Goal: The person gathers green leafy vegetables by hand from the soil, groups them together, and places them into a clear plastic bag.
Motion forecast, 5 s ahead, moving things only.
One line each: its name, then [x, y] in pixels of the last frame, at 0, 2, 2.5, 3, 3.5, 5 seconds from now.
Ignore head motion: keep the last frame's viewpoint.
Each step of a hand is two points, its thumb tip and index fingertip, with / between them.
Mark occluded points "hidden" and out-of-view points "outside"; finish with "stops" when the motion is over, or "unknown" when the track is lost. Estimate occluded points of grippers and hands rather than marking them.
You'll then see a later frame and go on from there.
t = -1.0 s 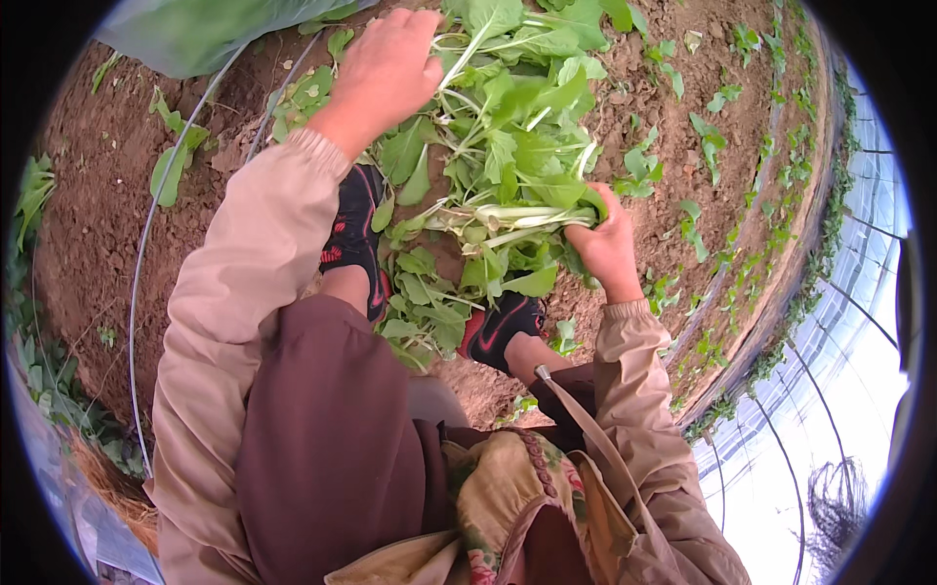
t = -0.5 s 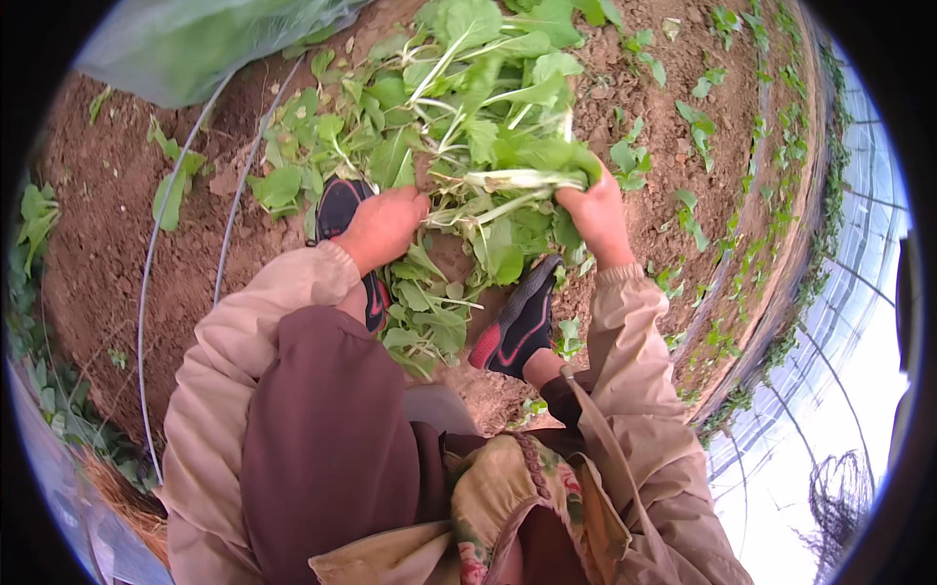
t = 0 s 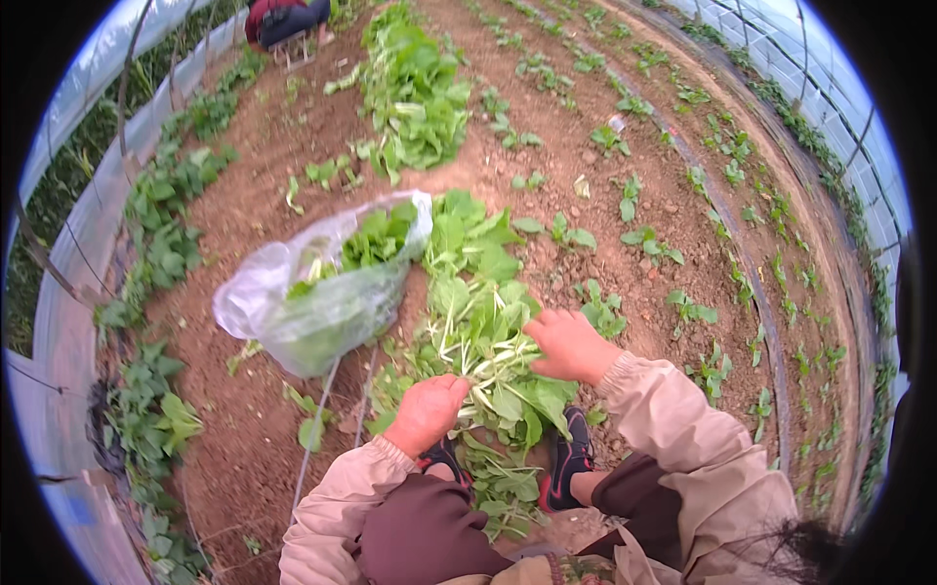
bunch of leafy greens: [524, 358] [573, 466] [577, 445] [660, 363] [694, 358] [653, 462]
left hand: [455, 400]/[455, 396] [492, 451]/[481, 416] [433, 439]/[428, 428] [472, 476]/[462, 477] [548, 409]/[543, 400] [591, 481]/[575, 420]
right hand: [539, 368]/[536, 340] [512, 470]/[498, 436] [531, 431]/[531, 409] [647, 290]/[641, 265] [685, 300]/[681, 286] [605, 485]/[606, 488]

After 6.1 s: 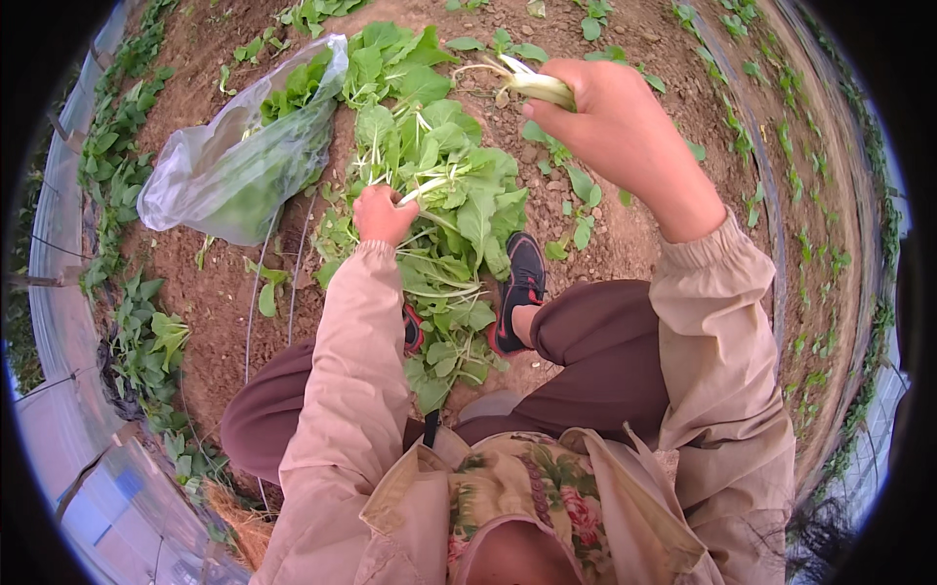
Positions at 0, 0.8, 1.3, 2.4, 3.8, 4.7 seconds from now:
bunch of leafy greens: [556, 95] [477, 279] [555, 284] [612, 203] [496, 259] [532, 195]
left hand: [411, 205]/[397, 199] [288, 204]/[303, 174] [275, 216]/[322, 223] [385, 216]/[380, 217] [249, 151]/[254, 147] [327, 168]/[309, 188]
right hand: [532, 105]/[544, 97] [383, 264]/[412, 186] [457, 150]/[400, 170] [559, 126]/[569, 93] [384, 213]/[372, 143] [464, 143]/[458, 106]

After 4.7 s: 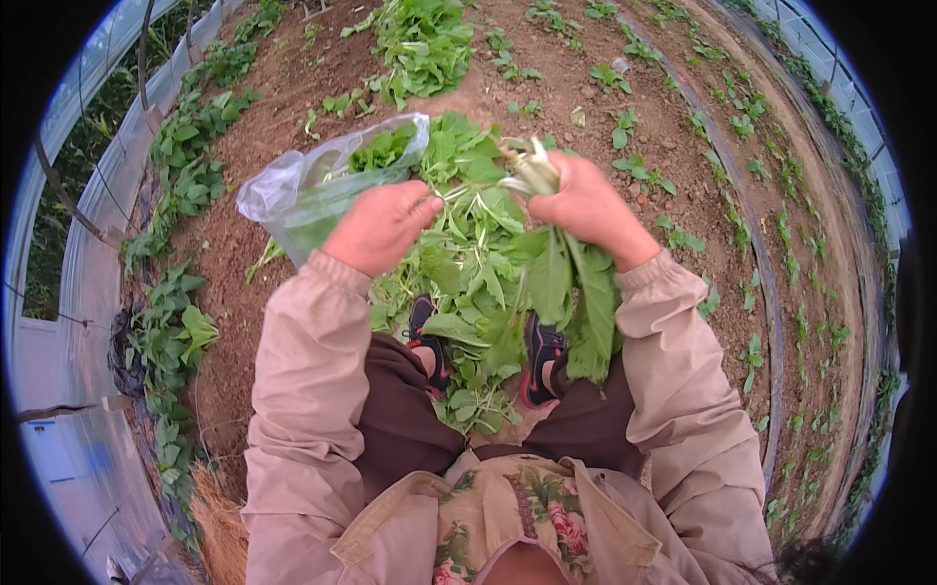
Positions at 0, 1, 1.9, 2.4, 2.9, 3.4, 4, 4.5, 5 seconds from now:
bunch of leafy greens: [564, 249] [540, 246] [513, 292] [533, 288] [534, 289] [533, 296] stops
left hand: [440, 205]/[419, 217] [516, 275]/[532, 250] [471, 282]/[480, 282] [465, 359]/[472, 355] [430, 277]/[435, 268] [464, 273]/[460, 266] [460, 276]/[452, 267] [469, 279]/[468, 266] [463, 272]/[460, 263]
right hand: [527, 209]/[524, 186] [573, 211]/[563, 207] [491, 300]/[487, 286] [512, 273]/[512, 269] [515, 285]/[512, 276] [515, 293]/[510, 282] stops

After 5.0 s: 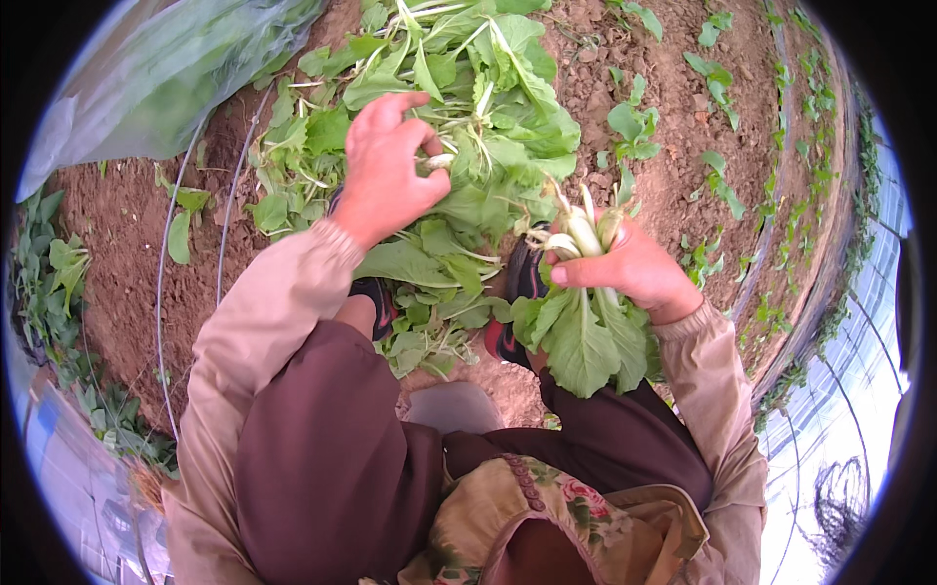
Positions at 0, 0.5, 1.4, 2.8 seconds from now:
bunch of leafy greens: [586, 301] [629, 278] [593, 298] [618, 256]
leafy green plant with white stalk: [480, 170] [497, 196] hidden hidden
left hand: [434, 167]/[430, 148] [356, 124]/[343, 110] [460, 164]/[478, 155] [442, 143]/[449, 114]
right hand: [554, 280]/[547, 239] [606, 247]/[605, 220] [563, 252]/[528, 214] [581, 244]/[568, 193]

